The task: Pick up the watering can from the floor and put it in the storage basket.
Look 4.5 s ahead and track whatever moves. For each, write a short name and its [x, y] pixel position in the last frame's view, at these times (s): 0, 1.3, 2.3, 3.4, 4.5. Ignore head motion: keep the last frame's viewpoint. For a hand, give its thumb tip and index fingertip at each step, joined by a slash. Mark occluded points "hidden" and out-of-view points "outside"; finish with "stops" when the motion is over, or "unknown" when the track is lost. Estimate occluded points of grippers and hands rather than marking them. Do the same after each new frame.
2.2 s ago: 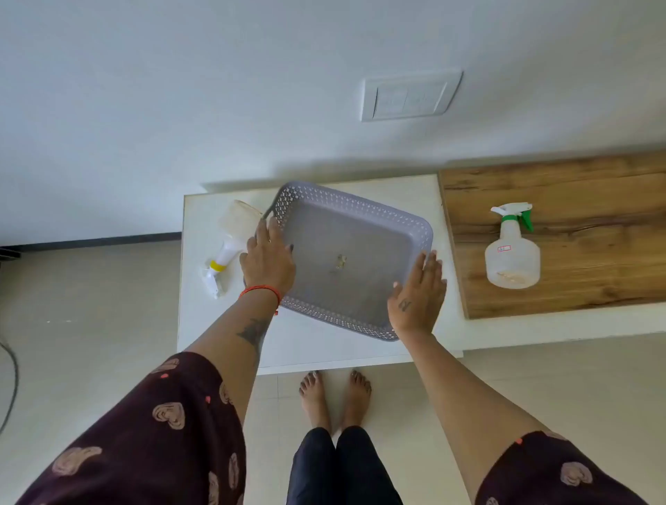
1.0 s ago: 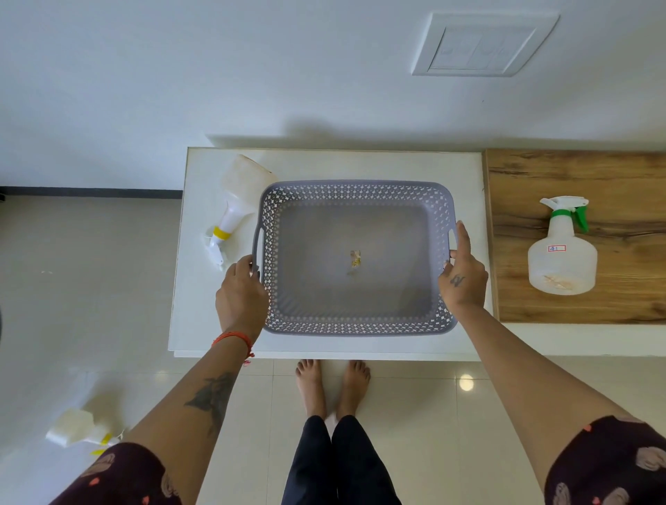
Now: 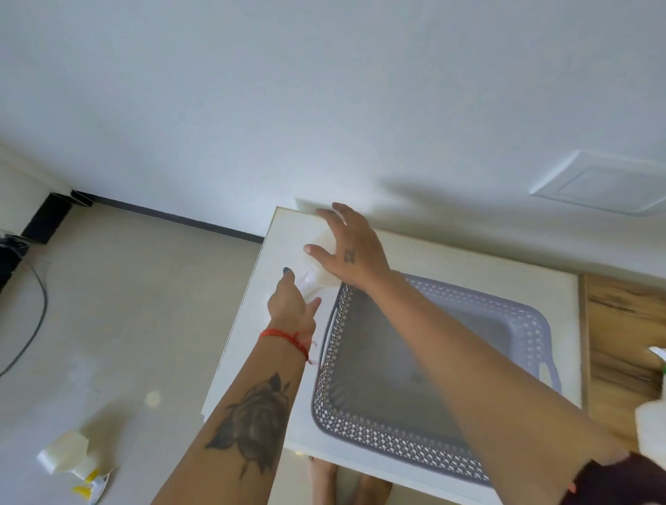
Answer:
spray bottle with yellow collar and white nozzle: [317, 269] [401, 301] [379, 304] stops
spray bottle with green collar and trigger: [656, 422] [656, 422] [656, 422] outside [449, 325]
left hand: [290, 269]/[298, 281] [393, 315]/[414, 277] [423, 382]/[412, 364] outside [440, 377]/[420, 326]
right hand: [309, 246]/[320, 210] [374, 338]/[413, 283] [449, 364]/[499, 321] outside [437, 326]/[454, 305]

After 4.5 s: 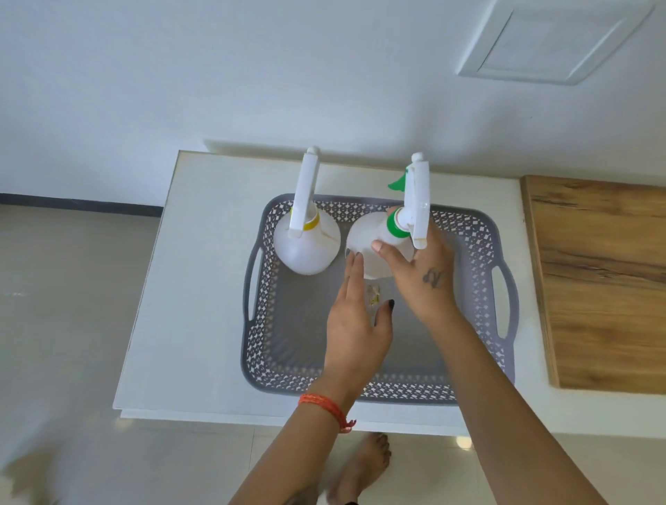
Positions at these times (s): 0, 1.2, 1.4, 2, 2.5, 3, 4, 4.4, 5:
spray bottle with green collar and trigger: [385, 234] [355, 232] stops
left hand: [386, 300]/[357, 247] outside outside outside outside outside outside outside outside
right hand: [374, 242]/[390, 215] outside outside outside outside outside outside outside outside

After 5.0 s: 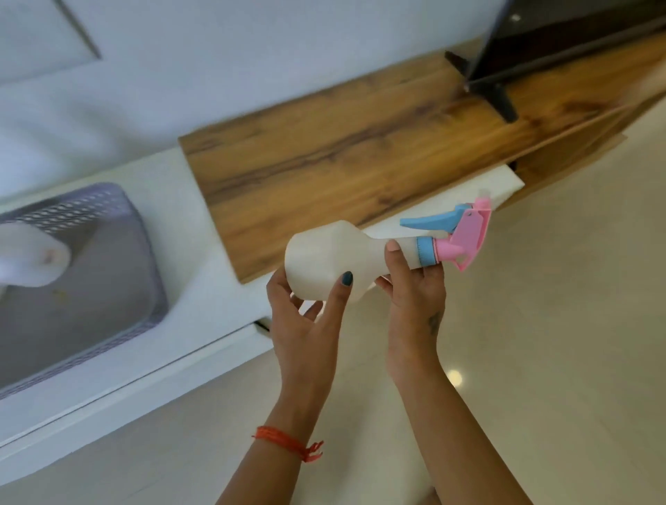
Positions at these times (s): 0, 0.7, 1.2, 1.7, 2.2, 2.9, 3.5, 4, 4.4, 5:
spray bottle with pink head and blue trigger: [354, 260] [66, 214] [72, 212] [79, 218] stops
left hand: [338, 279]/[293, 258] [44, 259]/[50, 245] [59, 249]/[64, 242] [40, 251]/[44, 245] [202, 276]/[211, 262] outside outside outside outside outside
right hand: [375, 244]/[393, 232] [37, 217]/[72, 192] [44, 214]/[74, 195] [88, 228]/[95, 191] [224, 271]/[274, 255] outside unknown

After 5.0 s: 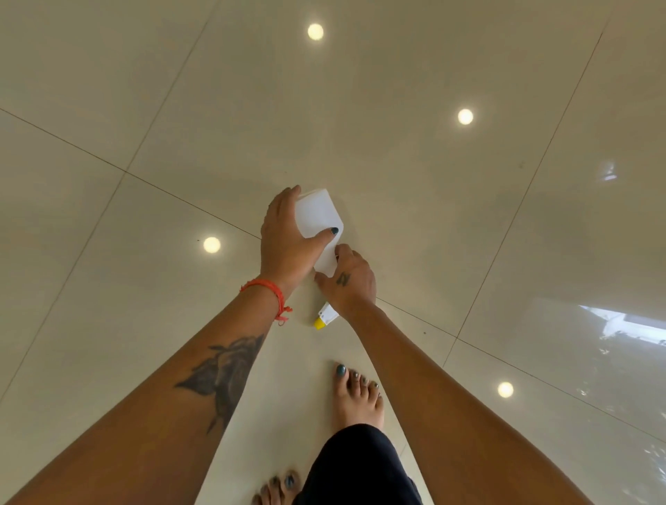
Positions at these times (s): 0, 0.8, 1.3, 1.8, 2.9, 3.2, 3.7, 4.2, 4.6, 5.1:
spray bottle with yellow collar and yellow nozzle: [323, 229] [345, 344] hidden hidden hidden hidden hidden hidden hidden hidden
left hand: [332, 226]/[295, 184] [332, 310]/[214, 233] unknown
right hand: [319, 273]/[334, 255] [452, 455]/[443, 410] unknown

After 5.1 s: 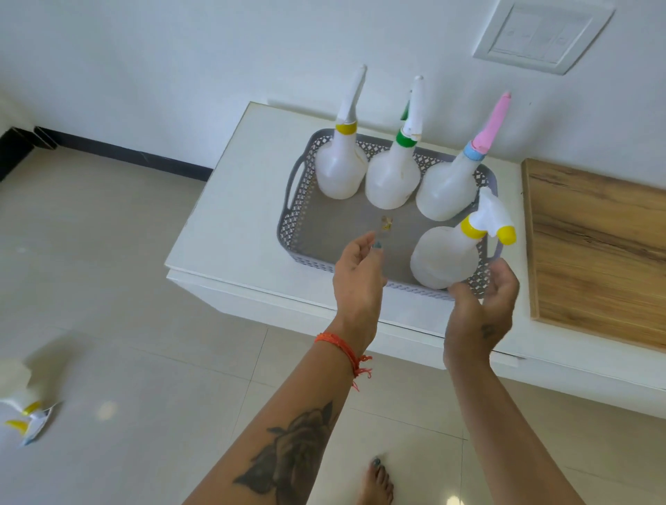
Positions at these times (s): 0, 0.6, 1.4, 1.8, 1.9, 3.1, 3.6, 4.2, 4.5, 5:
spray bottle with yellow trigger and blue nozzle: [18, 394] [18, 394] [18, 394] [18, 394] [18, 394] outside [91, 191] [375, 208] [386, 232] [391, 233]
left hand: [377, 254]/[374, 234] [28, 305]/[43, 282] outside outside outside outside [7, 164]/[71, 198] [336, 216]/[344, 201] [358, 246]/[371, 226] [366, 245]/[378, 232]
right hand: [454, 288]/[491, 258] [115, 278]/[139, 244] outside outside outside/[14, 358] outside unknown

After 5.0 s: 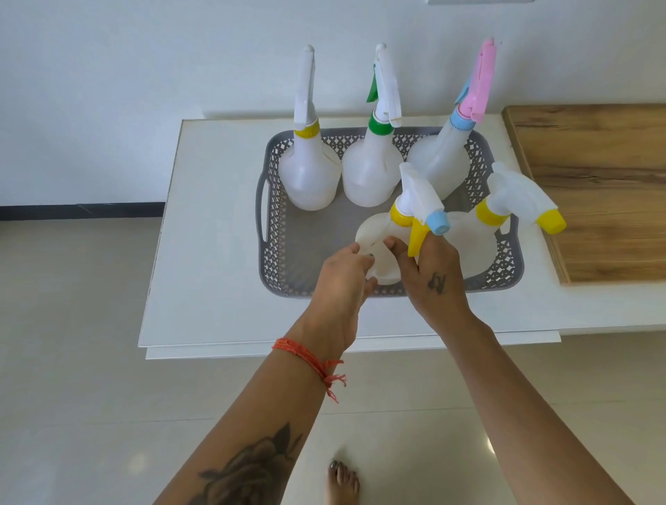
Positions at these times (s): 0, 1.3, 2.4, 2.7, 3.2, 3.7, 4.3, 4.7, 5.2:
spray bottle with yellow trigger and blue nozzle: [390, 239] hidden hidden hidden hidden hidden hidden hidden [279, 297]
spray bottle with blue head and pink trigger: outside outside outside outside outside outside outside outside [111, 311]
left hand: [369, 265]/[378, 246] outside outside outside outside outside outside outside [19, 302]/[32, 281]
right hand: [388, 236]/[399, 244] outside unknown

